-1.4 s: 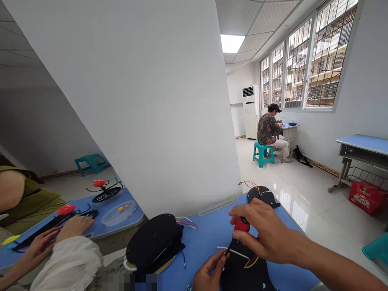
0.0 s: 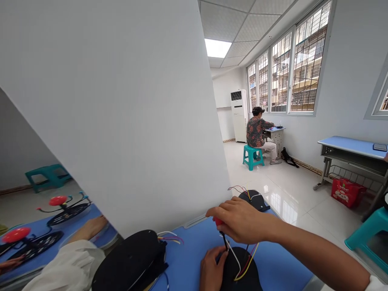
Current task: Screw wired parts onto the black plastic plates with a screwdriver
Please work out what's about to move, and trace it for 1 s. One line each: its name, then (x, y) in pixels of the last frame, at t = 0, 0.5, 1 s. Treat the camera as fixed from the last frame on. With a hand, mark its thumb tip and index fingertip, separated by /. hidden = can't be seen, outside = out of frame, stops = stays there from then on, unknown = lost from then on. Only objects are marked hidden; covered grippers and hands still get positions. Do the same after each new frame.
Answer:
right hand: (218, 227)/(207, 218) (207, 224)/(199, 213) (203, 228)/(207, 213)

